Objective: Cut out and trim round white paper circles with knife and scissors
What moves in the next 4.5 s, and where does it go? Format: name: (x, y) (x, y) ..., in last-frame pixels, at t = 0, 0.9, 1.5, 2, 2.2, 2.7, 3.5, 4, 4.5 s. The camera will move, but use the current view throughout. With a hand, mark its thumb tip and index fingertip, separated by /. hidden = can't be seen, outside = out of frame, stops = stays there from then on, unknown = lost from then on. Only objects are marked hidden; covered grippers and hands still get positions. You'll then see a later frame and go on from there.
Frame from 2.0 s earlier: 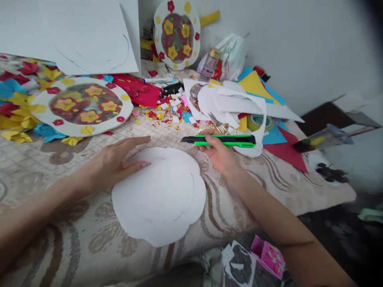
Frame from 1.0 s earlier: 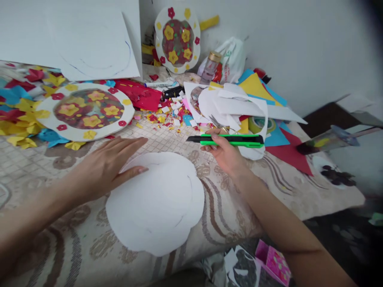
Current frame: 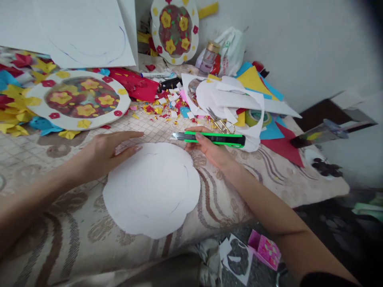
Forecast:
green and black utility knife: (210, 139) (210, 142) (207, 137) (202, 141) (203, 135) (200, 135) (189, 143) (187, 141) (187, 139)
left hand: (138, 148)/(144, 136) (134, 140)/(139, 135) (140, 153)/(149, 139) (159, 221)/(181, 198) (159, 221)/(181, 196) (160, 221)/(181, 198) (160, 221)/(179, 200) (160, 222)/(181, 197) (161, 221)/(181, 195)
right hand: (196, 134)/(189, 132) (194, 137)/(187, 132) (187, 138)/(178, 130) (181, 150)/(171, 141) (179, 141)/(172, 134) (180, 138)/(173, 132) (172, 156)/(157, 150) (171, 156)/(156, 150) (171, 155)/(157, 154)

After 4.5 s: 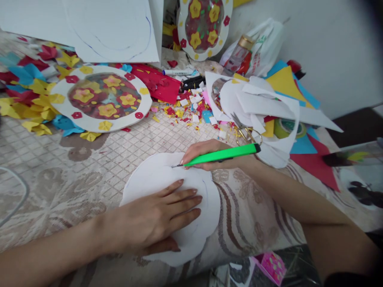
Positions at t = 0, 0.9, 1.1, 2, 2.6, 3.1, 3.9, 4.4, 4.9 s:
green and black utility knife: (218, 155) (220, 155) (221, 155) (229, 162) (231, 165) (218, 164) (227, 168) (236, 175) (227, 170)
white scalloped paper circle: (170, 207) hidden hidden (169, 207) (170, 208) (170, 218) (170, 218) (170, 219) (174, 225)
right hand: (197, 171)/(182, 168) (197, 169)/(185, 168) (197, 169)/(184, 168) (203, 172)/(191, 167) (205, 174)/(193, 167) (196, 182)/(181, 177) (208, 183)/(191, 177) (211, 184)/(197, 175) (203, 184)/(189, 179)

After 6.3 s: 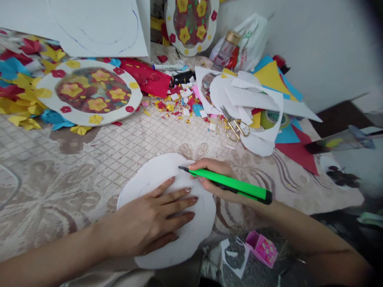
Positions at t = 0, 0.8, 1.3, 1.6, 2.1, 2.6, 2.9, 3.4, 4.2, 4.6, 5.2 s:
green and black utility knife: (227, 183) (233, 179) (232, 177) (233, 175) (225, 162) (229, 166) (233, 169) (227, 168) (235, 175) (227, 167) (222, 163)
white scalloped paper circle: (166, 210) (166, 211) (166, 210) (166, 209) (168, 213) (170, 212) (169, 212) (175, 216) (175, 216) (179, 215) (178, 214)
left hand: (176, 231)/(196, 220) (175, 230)/(197, 221) (175, 230)/(198, 220) (175, 230)/(196, 220) (182, 230)/(202, 217) (177, 221)/(196, 209) (178, 220)/(197, 208) (181, 232)/(199, 213) (178, 227)/(200, 213) (187, 230)/(203, 210) (184, 234)/(205, 216)
right hand: (201, 178)/(190, 173) (205, 179)/(194, 174) (206, 179)/(193, 176) (207, 178)/(195, 174) (204, 176)/(189, 171) (206, 176)/(193, 170) (209, 176)/(196, 171) (201, 177)/(189, 173) (209, 181)/(197, 176) (203, 178)/(189, 172) (202, 178)/(187, 173)

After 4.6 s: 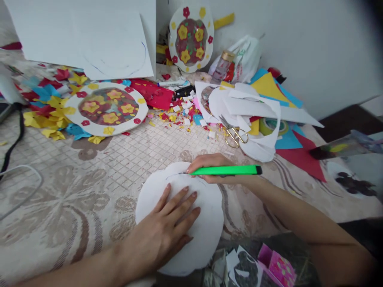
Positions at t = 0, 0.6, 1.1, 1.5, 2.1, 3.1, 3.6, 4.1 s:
green and black utility knife: (223, 171) (218, 167) (225, 170) (230, 171) (234, 180) (240, 195) (240, 193) (249, 191)
right hand: (201, 182)/(188, 176) (200, 181)/(186, 177) (205, 181)/(193, 176) (206, 179)/(196, 174) (210, 183)/(201, 177) (213, 188)/(205, 182) (213, 188)/(205, 182) (219, 186)/(211, 178)

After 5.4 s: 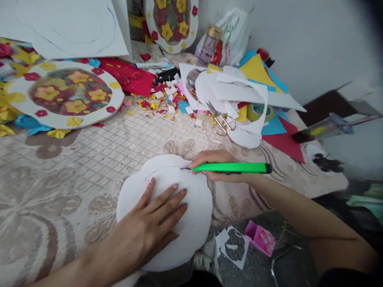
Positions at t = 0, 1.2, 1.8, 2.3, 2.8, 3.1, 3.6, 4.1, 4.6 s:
green and black utility knife: (227, 168) (232, 173) (234, 175) (209, 156) (212, 159) (218, 161) (214, 158) (222, 162) (221, 163)
white scalloped paper circle: (165, 213) (167, 222) (168, 224) (161, 219) (161, 217) (161, 217) (170, 214) stops
left hand: (175, 230)/(189, 210) (176, 226)/(191, 210) (176, 226)/(193, 211) (171, 216)/(185, 200) (169, 218)/(184, 201) (169, 218)/(184, 201) (178, 218)/(189, 196) (175, 219)/(191, 205) (179, 219)/(192, 202)
right hand: (205, 178)/(191, 171) (206, 182)/(193, 181) (210, 182)/(197, 183) (187, 173)/(177, 174) (190, 175)/(178, 172) (195, 175)/(184, 172) (191, 172)/(181, 170) (198, 174)/(187, 170) (197, 173)/(186, 170)

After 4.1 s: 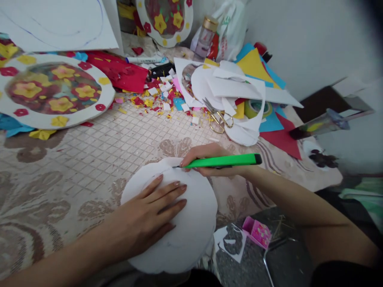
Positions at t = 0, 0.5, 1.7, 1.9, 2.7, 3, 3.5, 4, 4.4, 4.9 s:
green and black utility knife: (219, 162) (218, 162) (223, 164) (225, 168) (233, 186) (234, 191) (239, 181) (238, 182) (239, 176) (232, 163)
right hand: (194, 174)/(183, 171) (193, 173)/(182, 170) (202, 177)/(188, 171) (203, 179)/(189, 170) (205, 182)/(196, 174) (206, 185)/(198, 176) (213, 182)/(203, 173) (211, 184)/(198, 177) (214, 183)/(201, 175) (209, 176)/(193, 169)

